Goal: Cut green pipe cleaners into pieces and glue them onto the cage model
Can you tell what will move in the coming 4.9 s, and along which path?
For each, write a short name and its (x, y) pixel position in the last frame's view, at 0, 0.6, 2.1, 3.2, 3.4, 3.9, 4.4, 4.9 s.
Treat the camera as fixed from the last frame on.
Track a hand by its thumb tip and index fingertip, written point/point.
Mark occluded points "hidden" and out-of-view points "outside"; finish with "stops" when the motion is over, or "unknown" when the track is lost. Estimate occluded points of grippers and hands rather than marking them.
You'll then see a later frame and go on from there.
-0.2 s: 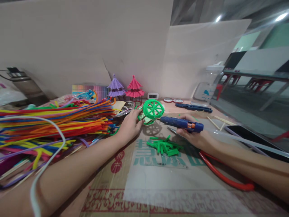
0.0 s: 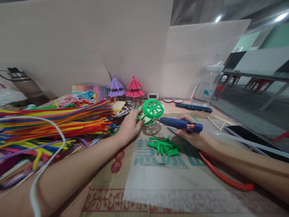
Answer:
blue hot glue gun: (180, 124) (180, 124) (168, 103) stops
short green pipe cleaner piece: hidden hidden hidden (161, 140) (166, 129) (162, 124) (160, 133) (162, 121)
left hand: (142, 121)/(144, 112) (142, 121)/(144, 113) (144, 122)/(143, 117) (145, 123)/(143, 118) (146, 123)/(144, 117) (149, 124)/(144, 120) (145, 121)/(145, 121) (145, 123)/(146, 123)
right hand: (173, 130)/(178, 125) (173, 129)/(178, 124) (177, 113)/(178, 113) (164, 142)/(165, 145) (166, 132)/(166, 130) (164, 122)/(166, 125) (164, 132)/(160, 134) (164, 125)/(165, 129)

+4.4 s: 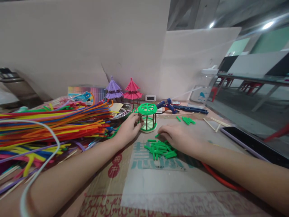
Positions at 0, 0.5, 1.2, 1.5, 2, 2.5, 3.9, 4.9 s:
green pipe cleaner cage model: (148, 117) (149, 117) (150, 115) (151, 115) (151, 115) (151, 115) (151, 116) (153, 120)
short green pipe cleaner piece: (158, 136) (160, 123) (162, 119) (162, 120) (160, 121) (160, 122) (160, 122) (152, 120)
left hand: (143, 123)/(143, 123) (143, 125)/(144, 125) (143, 124)/(147, 121) stops
right hand: (162, 134)/(158, 136) (162, 127)/(163, 131) (164, 123)/(166, 129) (164, 124)/(166, 128) (163, 125)/(165, 130) (161, 125)/(165, 131) (160, 125)/(164, 133) (160, 126)/(156, 121)

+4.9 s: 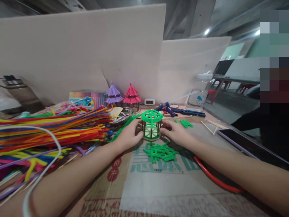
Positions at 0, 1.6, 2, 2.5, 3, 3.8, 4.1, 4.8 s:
green pipe cleaner cage model: (152, 124) (150, 123) (149, 123) (146, 118) stops
blue hot glue gun: (165, 108) hidden (168, 105) (180, 125) (179, 127) stops
short green pipe cleaner piece: (151, 124) (145, 123) (145, 123) (145, 125) stops
left hand: (142, 132)/(146, 123) (143, 129)/(142, 126) (142, 129)/(143, 125) (138, 125)/(139, 115) stops

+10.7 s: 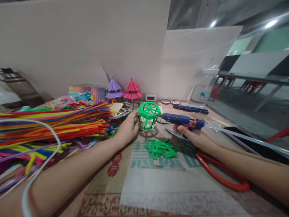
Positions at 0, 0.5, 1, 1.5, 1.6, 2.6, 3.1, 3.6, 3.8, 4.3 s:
blue hot glue gun: (182, 121) (179, 122) (173, 98) (167, 104) stops
short green pipe cleaner piece: (146, 123) (145, 121) (144, 116) (143, 116) (143, 116) (144, 116) (146, 121) (149, 123) stops
short green pipe cleaner piece: hidden hidden hidden hidden hidden (164, 138) (163, 118) (162, 119) stops
left hand: (141, 122)/(143, 111) (141, 122)/(142, 114) (141, 122)/(141, 116) (141, 122)/(141, 118) (141, 122)/(141, 119) (142, 122)/(141, 120) (142, 123)/(144, 114) stops
right hand: (176, 124)/(177, 131) (174, 127)/(175, 129) (169, 102)/(171, 107) (173, 111)/(175, 111) (177, 112)/(178, 112) (170, 141)/(169, 140) (163, 122)/(166, 127) (164, 124)/(169, 129) stops

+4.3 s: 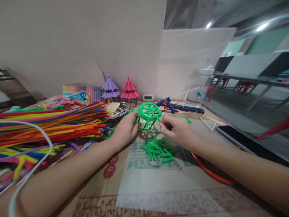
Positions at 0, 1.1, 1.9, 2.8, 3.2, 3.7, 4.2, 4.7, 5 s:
short green pipe cleaner piece: (148, 124) (147, 125) (146, 124) (145, 125) (149, 130) (149, 132) (149, 131) (144, 124) (145, 130)
short green pipe cleaner piece: (159, 120) (158, 121) (157, 121) (156, 122) (160, 129) (161, 131) (160, 129) (157, 123) (158, 129)
right hand: (162, 125)/(166, 129) (159, 126)/(164, 130) (157, 121)/(155, 130) (155, 122)/(164, 134) (164, 121)/(159, 123) (162, 122)/(163, 125) (175, 102)/(175, 108) (165, 109)/(166, 116) (163, 115)/(165, 126)

